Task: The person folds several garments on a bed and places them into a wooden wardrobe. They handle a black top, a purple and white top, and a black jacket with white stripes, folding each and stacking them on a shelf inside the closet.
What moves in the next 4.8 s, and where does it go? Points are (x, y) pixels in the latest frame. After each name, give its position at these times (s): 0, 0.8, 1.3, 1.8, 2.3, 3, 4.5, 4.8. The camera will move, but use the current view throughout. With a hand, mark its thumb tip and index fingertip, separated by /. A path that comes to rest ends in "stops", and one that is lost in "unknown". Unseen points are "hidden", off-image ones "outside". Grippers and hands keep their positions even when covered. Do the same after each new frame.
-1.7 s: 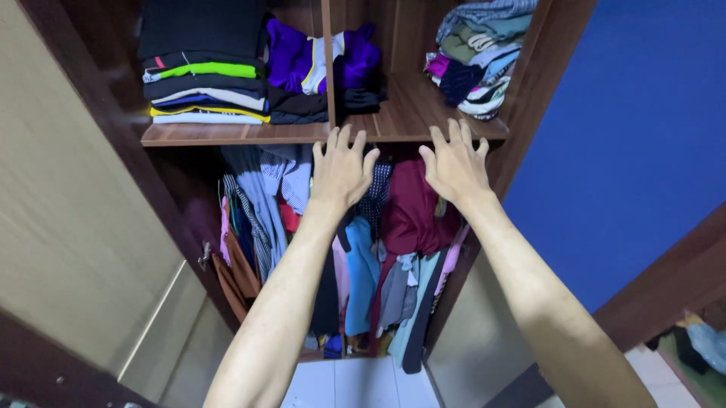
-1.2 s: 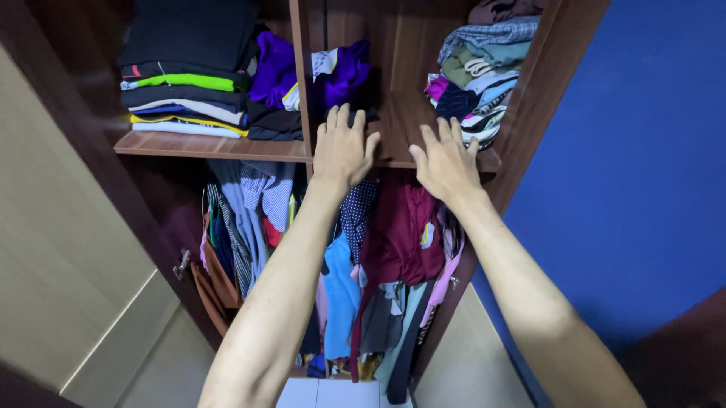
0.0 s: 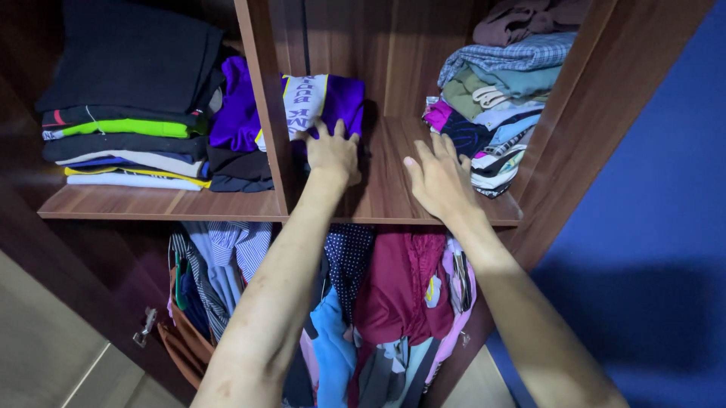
left hand: (355, 175)/(356, 138) (342, 140)/(339, 115) (340, 146)/(351, 136) (345, 144)/(352, 137) (354, 178)/(355, 147) (361, 209)/(348, 188) (175, 360)/(135, 329) (119, 395)/(74, 364)
right hand: (408, 159)/(416, 144) (405, 165)/(414, 151) (404, 166)/(414, 153) (403, 169)/(413, 154) (412, 180)/(421, 160) (406, 216)/(417, 191) (246, 320)/(258, 280) (198, 343)/(208, 301)

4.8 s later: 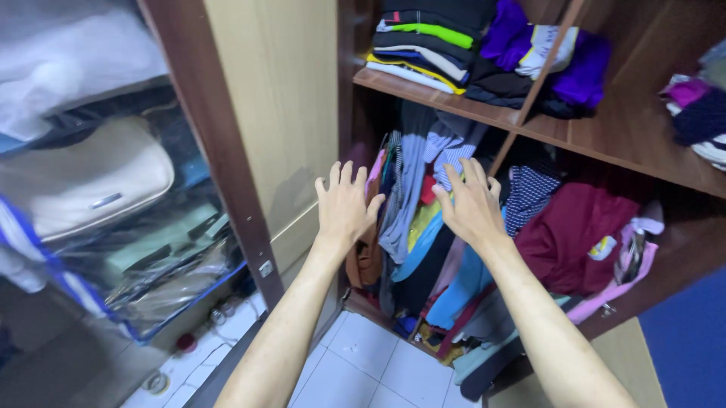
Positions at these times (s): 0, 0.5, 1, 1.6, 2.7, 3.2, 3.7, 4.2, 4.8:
left hand: (383, 196)/(363, 170) (342, 214)/(314, 192) (295, 258)/(260, 243) (248, 346)/(203, 340) outside outside outside outside unknown
right hand: (436, 186)/(445, 166) (395, 198)/(399, 177) (366, 218)/(366, 196) (322, 272)/(316, 248) outside outside outside outside outside

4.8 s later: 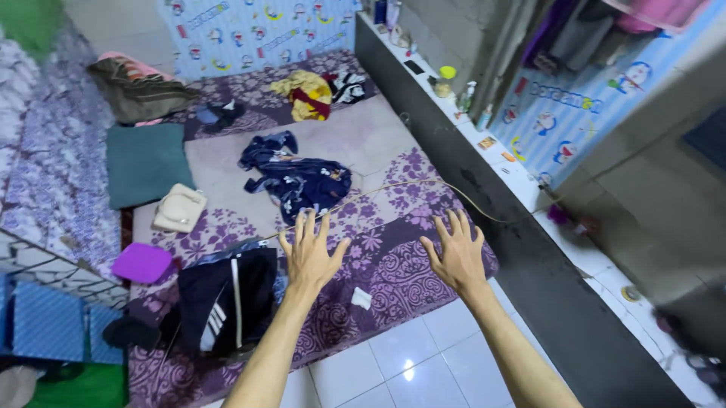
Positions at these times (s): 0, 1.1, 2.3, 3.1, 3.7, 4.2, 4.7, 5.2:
left hand: (346, 242)/(327, 216) (205, 292)/(187, 272) (215, 308)/(197, 298) (222, 318)/(191, 302) (224, 321)/(191, 318) (220, 321)/(208, 325) (217, 324)/(212, 330) (209, 318)/(207, 321)
right hand: (422, 239)/(434, 219) (280, 274)/(294, 254) (263, 296)/(273, 280) (262, 303)/(276, 280) (260, 311)/(275, 304) (243, 305)/(267, 294) (251, 307)/(266, 304) (246, 300)/(268, 301)

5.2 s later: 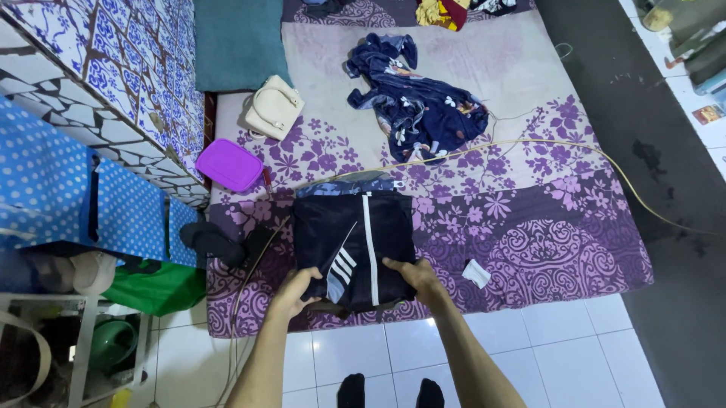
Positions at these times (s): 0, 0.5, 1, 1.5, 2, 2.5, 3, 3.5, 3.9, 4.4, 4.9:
black jacket with white stripes: (354, 250) (355, 254) (354, 255) (355, 256) (358, 258) (391, 266) (478, 269) (629, 313) outside outside outside
left hand: (325, 272)/(316, 270) (334, 264)/(316, 270) (326, 254)/(303, 241) (325, 265)/(301, 220) (326, 275)/(321, 236) (357, 276)/(355, 232) (434, 269)/(443, 221) (558, 295)/(587, 243) (683, 336)/outside outside outside
right hand: (376, 261)/(393, 265) (379, 256)/(387, 259) (384, 259)/(390, 243) (389, 268)/(402, 216) (392, 269)/(391, 228) (426, 280)/(430, 234) (511, 294)/(525, 240) (659, 347)/(687, 291) outside outside outside

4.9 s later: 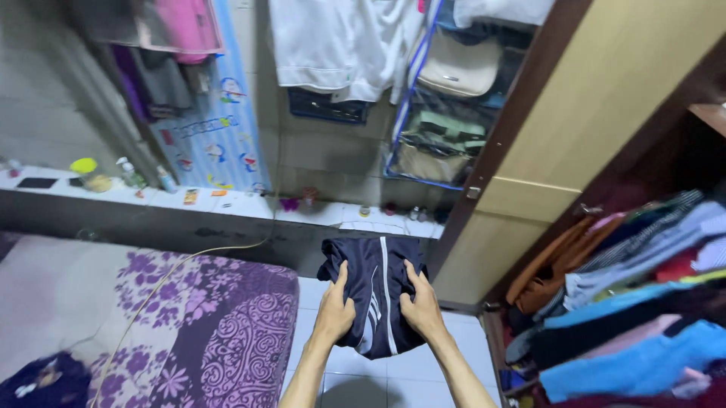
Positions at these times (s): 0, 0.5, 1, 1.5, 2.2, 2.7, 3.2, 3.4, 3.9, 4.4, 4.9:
black jacket with white stripes: (374, 292) (399, 276) (422, 271) (467, 262) (585, 240) (674, 212) outside outside outside outside outside
left hand: (345, 300)/(344, 260) (372, 276)/(379, 239) (396, 266)/(411, 231) (444, 252)/(462, 220) (561, 224)/(588, 191) (639, 191)/(682, 155) (720, 134)/outside outside outside outside outside
right hand: (408, 295)/(405, 258) (431, 285)/(439, 252) (452, 286)/(464, 255) (494, 280)/(510, 252) (614, 262)/(643, 231) (711, 240)/outside outside outside outside outside outside

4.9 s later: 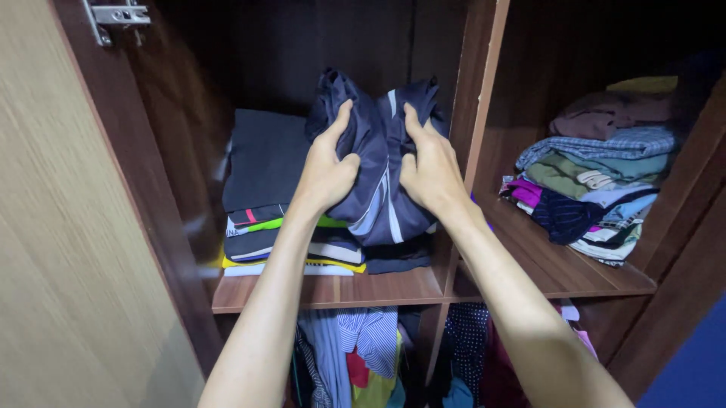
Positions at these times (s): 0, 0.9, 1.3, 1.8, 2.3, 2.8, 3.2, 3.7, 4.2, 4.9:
black jacket with white stripes: (377, 159) (384, 149) (388, 155) (399, 173) (402, 179) (399, 173) (405, 178) (408, 178) (409, 183) (408, 187)
left hand: (353, 163)/(354, 101) (362, 145)/(361, 103) (363, 150)/(366, 111) (375, 169)/(376, 140) (381, 175)/(373, 153) (341, 145)/(345, 133) (329, 161)/(317, 141) stops
right hand: (412, 155)/(403, 104) (412, 141)/(405, 108) (416, 138)/(410, 117) (429, 153)/(432, 147) (428, 166)/(426, 169) (368, 172)/(382, 161) (375, 177)/(389, 162) (357, 156)/(379, 136) (355, 147)/(375, 137) (356, 183)/(353, 163)

